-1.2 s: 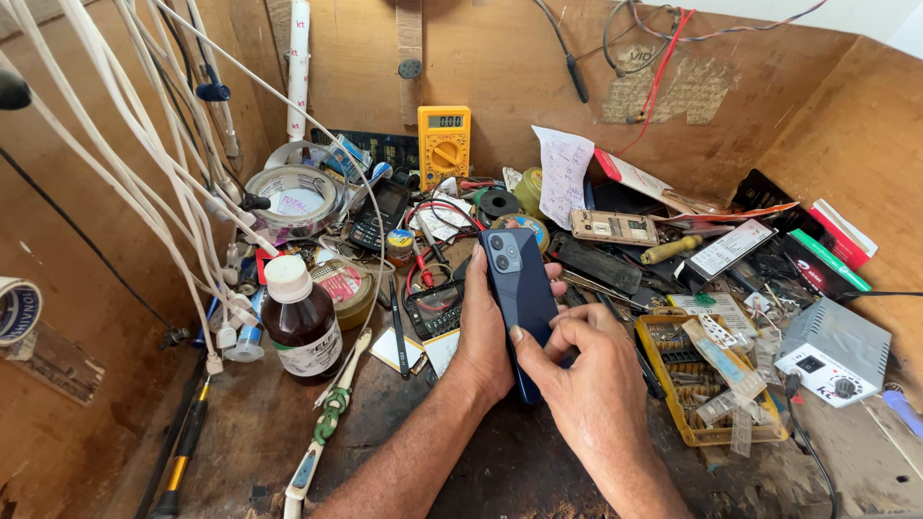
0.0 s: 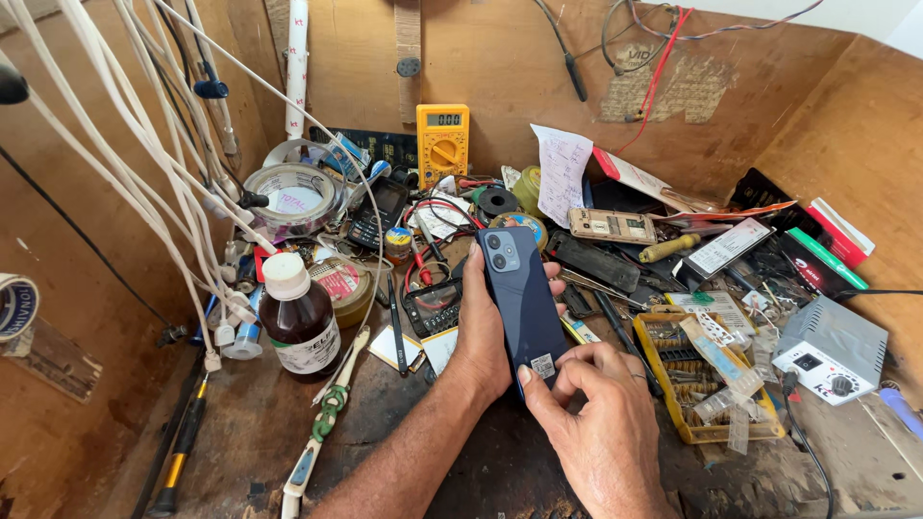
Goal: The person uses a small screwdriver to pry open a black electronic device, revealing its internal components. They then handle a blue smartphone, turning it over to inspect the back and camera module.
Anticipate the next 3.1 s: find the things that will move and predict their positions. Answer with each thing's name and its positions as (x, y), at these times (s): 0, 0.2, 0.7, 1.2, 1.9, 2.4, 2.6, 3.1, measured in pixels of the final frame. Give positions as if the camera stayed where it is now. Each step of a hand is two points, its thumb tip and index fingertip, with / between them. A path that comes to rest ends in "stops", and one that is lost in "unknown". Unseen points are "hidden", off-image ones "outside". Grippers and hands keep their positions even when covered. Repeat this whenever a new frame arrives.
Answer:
left hand: (469, 250)/(539, 251) (469, 250)/(540, 250) (471, 251)/(538, 250) (472, 251)/(538, 250) (478, 255)/(547, 260) (481, 254)/(542, 256) (481, 251)/(542, 256) (459, 243)/(528, 236)
right hand: (525, 380)/(564, 406) (521, 378)/(565, 406) (522, 383)/(566, 414) (527, 385)/(567, 410) (525, 339)/(558, 361) (524, 331)/(555, 353) (526, 332)/(551, 351) (550, 334)/(570, 355)

